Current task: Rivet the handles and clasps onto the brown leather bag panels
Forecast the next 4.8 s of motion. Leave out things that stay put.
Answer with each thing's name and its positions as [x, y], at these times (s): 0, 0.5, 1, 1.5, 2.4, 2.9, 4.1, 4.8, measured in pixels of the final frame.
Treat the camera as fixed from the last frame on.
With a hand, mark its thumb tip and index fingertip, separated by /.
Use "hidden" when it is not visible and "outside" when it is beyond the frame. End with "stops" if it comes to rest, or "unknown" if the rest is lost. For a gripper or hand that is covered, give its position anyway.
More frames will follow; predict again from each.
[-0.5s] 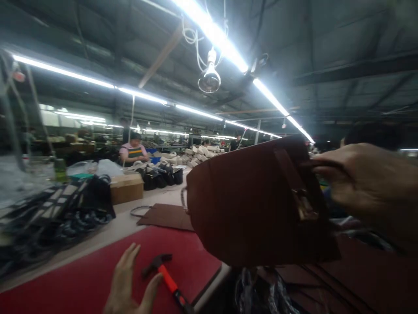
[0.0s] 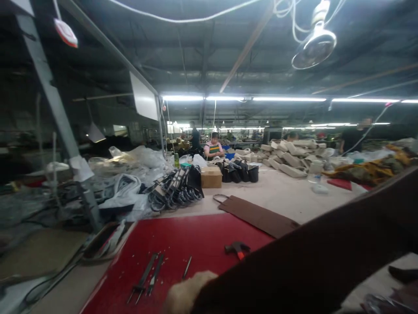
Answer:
brown leather bag panel with handles and clasp: [313, 257] outside [216, 311] [218, 313] outside outside [202, 313] [203, 311]
thin round metal punch: [187, 268] [187, 268] [187, 268] [187, 268] [181, 265] [177, 263] [189, 254] [177, 258]
left hand: [210, 290]/[213, 264] outside outside outside/[206, 292] [191, 260]/[185, 262] [178, 260]/[179, 259] [193, 255]/[190, 258] [190, 257]/[189, 258]

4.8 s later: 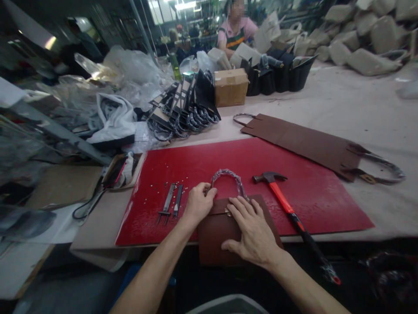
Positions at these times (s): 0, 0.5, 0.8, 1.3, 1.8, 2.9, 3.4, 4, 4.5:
thin round metal punch: [200, 191] [188, 197] stops
flat metal pronged punch: [168, 202] [168, 202] [168, 202] [168, 202] [168, 202] [166, 203] [183, 210] [184, 226] [181, 232]
left hand: [215, 189]/[214, 189] [190, 195]/[188, 193] [193, 199]/[191, 198] [189, 198]/[189, 194] [161, 197]/[162, 197] [171, 204]/[169, 203] [191, 215]/[186, 207] [193, 229]/[190, 221] [191, 231]/[191, 224]
right hand: [223, 244]/[227, 206] [223, 247]/[227, 209] [221, 247]/[227, 211] [222, 246]/[228, 207] [224, 238]/[226, 204] [220, 243]/[227, 215] [210, 245]/[217, 207] [210, 243]/[216, 209] [209, 240]/[216, 210]

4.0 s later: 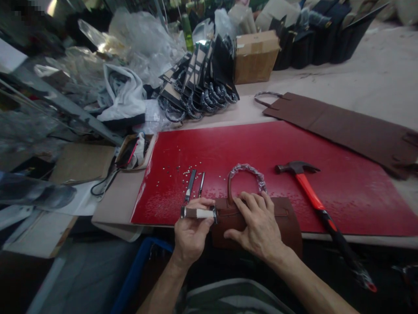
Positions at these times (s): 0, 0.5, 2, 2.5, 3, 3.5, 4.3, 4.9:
flat metal pronged punch: [199, 213] [196, 218] [205, 226] [200, 227] [199, 225] [203, 212] [211, 209] [212, 209]
left hand: [210, 217]/[207, 210] [207, 219]/[208, 213] [215, 222]/[217, 216] [211, 224]/[211, 217] [210, 222]/[212, 215] [211, 215]/[216, 208] [215, 212]/[221, 205] [217, 213]/[223, 208]

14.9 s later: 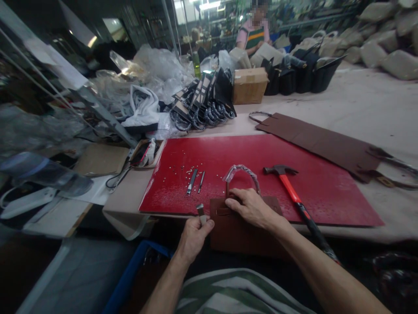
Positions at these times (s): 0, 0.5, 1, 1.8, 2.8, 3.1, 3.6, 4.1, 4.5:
brown leather bag panel with handles and clasp: [247, 227] [252, 234] [253, 231] [249, 227] stops
flat metal pronged punch: [202, 218] [208, 216] [209, 212] [211, 211] [202, 202] [206, 209] stops
left hand: [213, 220]/[216, 223] [220, 222]/[225, 220] [221, 215]/[221, 217] [217, 215]/[219, 221] [214, 205]/[211, 200] [215, 210]/[215, 206] [217, 211]/[218, 207] stops

